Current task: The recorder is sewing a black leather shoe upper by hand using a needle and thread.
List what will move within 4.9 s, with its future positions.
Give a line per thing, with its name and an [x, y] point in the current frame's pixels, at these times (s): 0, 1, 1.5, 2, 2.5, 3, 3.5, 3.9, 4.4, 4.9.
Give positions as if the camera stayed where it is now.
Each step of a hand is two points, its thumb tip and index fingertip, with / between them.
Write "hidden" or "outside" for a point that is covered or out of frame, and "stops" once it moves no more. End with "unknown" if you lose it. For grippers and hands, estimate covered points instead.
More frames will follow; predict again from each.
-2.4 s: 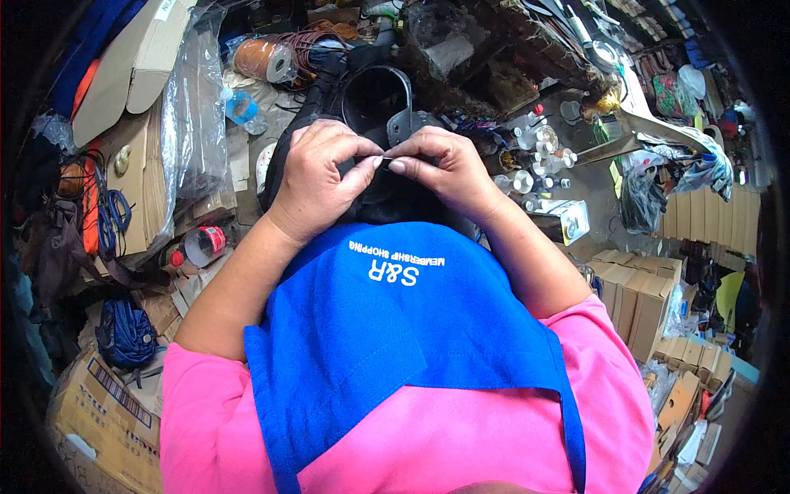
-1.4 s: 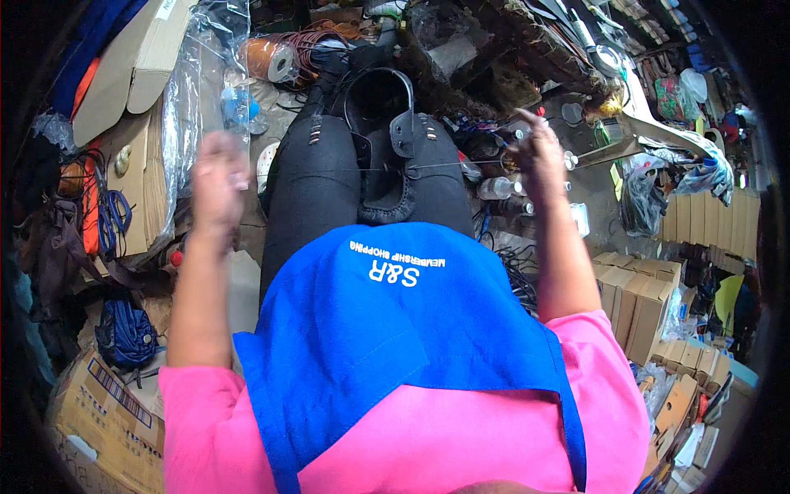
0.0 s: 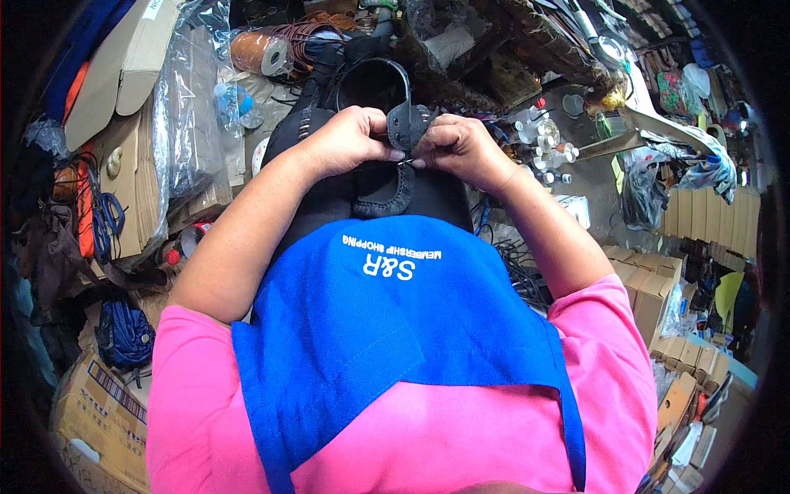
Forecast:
black thread: hidden hidden [424, 160] [421, 158] [420, 160] [422, 173] [425, 182] hidden hidden hidden
left hand: [393, 160]/[408, 147] [387, 147]/[394, 127] [279, 149]/[268, 167] [277, 88]/[269, 128] [381, 120]/[370, 84] [395, 147]/[394, 138] [382, 161]/[396, 140] [392, 152]/[397, 141] [397, 154]/[403, 141] [395, 154]/[406, 138]
right hand: [424, 165]/[419, 154] [415, 168]/[410, 164] [480, 153]/[471, 152] [445, 181]/[467, 183] [447, 145]/[445, 132] [452, 190]/[468, 185] [450, 173]/[428, 156] [450, 168]/[432, 155] [449, 163]/[427, 152] [448, 160]/[432, 148]

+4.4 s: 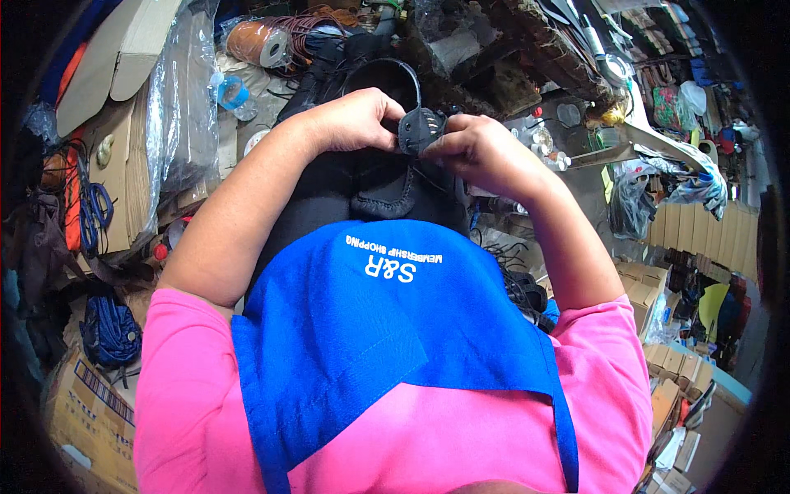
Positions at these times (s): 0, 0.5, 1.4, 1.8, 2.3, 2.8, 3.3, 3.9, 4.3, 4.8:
black thread: hidden hidden [433, 185] [437, 183] [420, 178] [393, 158] [396, 163] [400, 158] [420, 175] [395, 156]
left hand: [398, 157]/[405, 143] [397, 157]/[408, 141] [401, 154]/[410, 145] [396, 156]/[410, 142] [332, 117]/[360, 99] [361, 169]/[373, 158] [362, 167]/[375, 157] [360, 162]/[380, 154] [373, 160]/[381, 153] [373, 167]/[376, 147]
right hand: [451, 169]/[429, 156] [449, 166]/[434, 153] [440, 169]/[429, 156] [438, 163]/[428, 155] [433, 171]/[425, 159] [435, 179]/[419, 161] [444, 175]/[423, 161] [445, 163]/[421, 155] [438, 167]/[418, 156] [424, 166]/[414, 148]

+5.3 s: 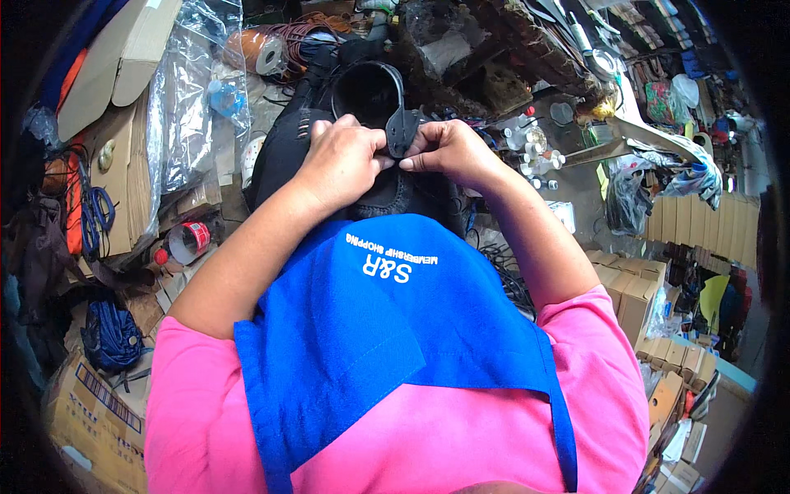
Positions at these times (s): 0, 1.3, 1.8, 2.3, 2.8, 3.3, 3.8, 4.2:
left hand: [383, 163]/[385, 154] [377, 166]/[381, 158] [376, 168]/[384, 161] [288, 189]/[295, 181] [243, 142]/[249, 147] [387, 154]/[392, 111] [394, 161]/[403, 146] [385, 167]/[397, 160]
right hand: [409, 170]/[415, 163] [430, 163]/[423, 156] [443, 157]/[438, 152] [481, 157]/[478, 154] [530, 112]/[518, 116] [433, 154]/[428, 143] [424, 159]/[418, 151] [433, 172]/[417, 163]

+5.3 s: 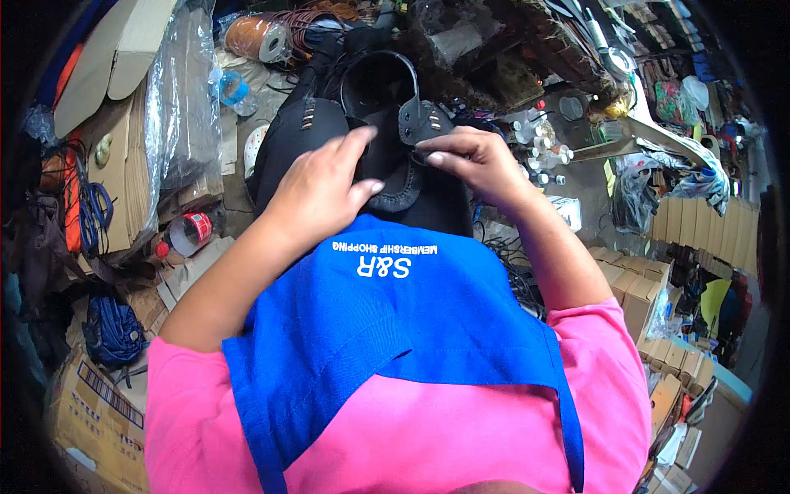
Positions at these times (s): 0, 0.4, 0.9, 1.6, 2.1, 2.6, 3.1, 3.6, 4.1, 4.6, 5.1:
black leather shoe upper: [384, 132] [377, 132] [377, 132] [386, 135] [382, 134] [384, 134] [383, 133] [383, 132] [399, 138] [406, 138] [410, 134]
sewing needle: hidden [541, 120] [421, 159] [430, 151] [438, 144] [421, 145] hidden hidden hidden hidden [458, 144]
black thread: hidden [426, 154] [359, 148] [403, 154] [432, 160] hidden hidden hidden hidden hidden hidden
left hand: [372, 182]/[369, 135] [293, 150]/[280, 162] [285, 78]/[274, 123] [409, 142]/[401, 120] [397, 144]/[399, 140] [397, 148]/[398, 142] [380, 154]/[393, 138] [381, 154]/[391, 140] [422, 140]/[428, 129] [428, 145]/[432, 135] [426, 143]/[436, 137]
right hand: [434, 159]/[424, 149] [525, 130]/[504, 140] [426, 174]/[447, 170] [421, 159]/[429, 152] [456, 164]/[462, 165] [451, 159]/[432, 143] [452, 157]/[434, 142] [451, 158]/[436, 143] [472, 150]/[452, 136] [467, 143]/[457, 136] [471, 152]/[462, 144]

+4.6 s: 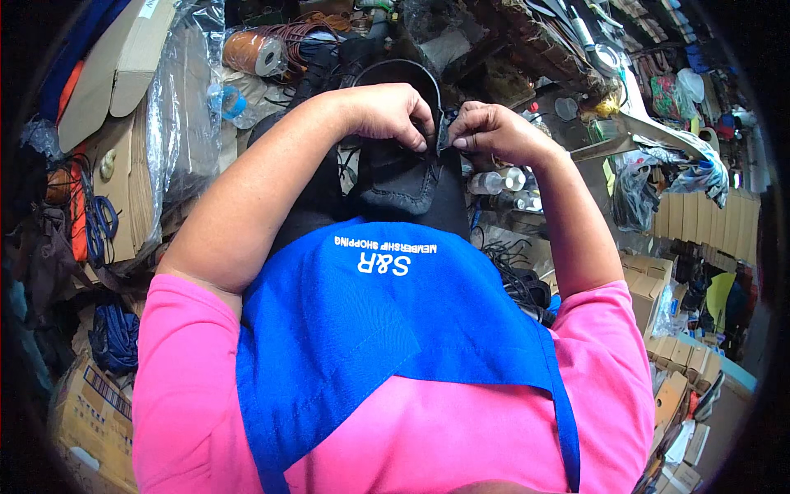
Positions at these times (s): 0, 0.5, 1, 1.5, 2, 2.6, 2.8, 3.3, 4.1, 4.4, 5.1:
black leather shoe upper: [399, 146] [402, 143] [400, 142] [398, 143] [399, 144] [400, 143] [398, 143] [401, 142] [384, 140] [386, 142] [392, 143]
left hand: [419, 152]/[424, 142] [418, 150]/[428, 144] [419, 149]/[427, 145] [414, 153]/[424, 143] [419, 150]/[422, 144] [419, 151]/[425, 147] [419, 152]/[423, 148] [414, 155]/[428, 145] [397, 155]/[408, 143] [404, 152]/[409, 145] [409, 153]/[418, 145]
right hand: [458, 149]/[448, 142] [463, 157]/[454, 149] [461, 150]/[452, 141] [450, 152]/[445, 146] [453, 155]/[447, 147] [455, 145]/[452, 140] [452, 156]/[445, 148] [454, 154]/[446, 151] [433, 155]/[429, 150] [441, 150]/[434, 144] [449, 157]/[439, 151]

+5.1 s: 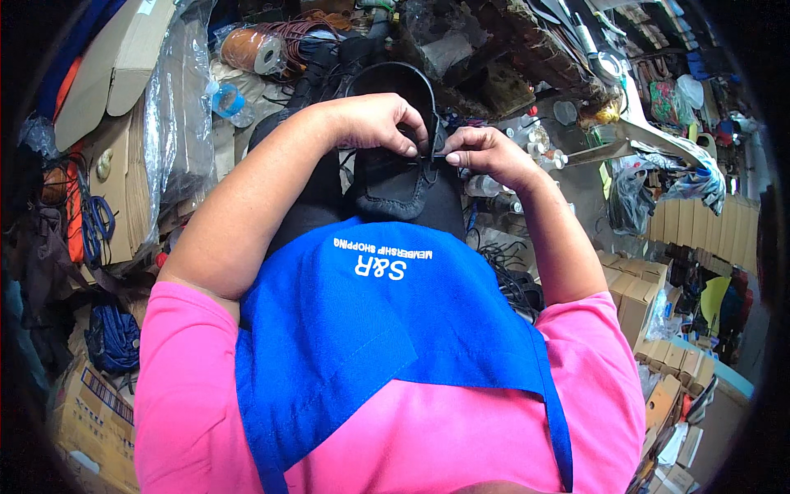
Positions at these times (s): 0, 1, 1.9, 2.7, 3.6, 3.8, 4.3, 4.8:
black leather shoe upper: [393, 146] [377, 143] [387, 148] [386, 142] [380, 142] [380, 140] [378, 135] [372, 137]
sewing needle: [439, 156] hidden hidden hidden [420, 163] [418, 161] stops
black thread: hidden [315, 131] [399, 167] [382, 150] [381, 152] [377, 149] [366, 142] [355, 134]
left hand: [410, 157]/[418, 149] [229, 80]/[245, 59] [374, 175]/[382, 164] [374, 186]/[380, 170] [373, 181]/[376, 168] [374, 172]/[377, 157] [393, 166]/[395, 149] [364, 175]/[368, 164]
right hand: [450, 162]/[440, 155] [438, 176]/[420, 162] [442, 164]/[426, 159] [444, 170]/[426, 158] [431, 175]/[415, 156] [426, 172]/[413, 152] [414, 168]/[414, 157] [428, 159]/[432, 153]

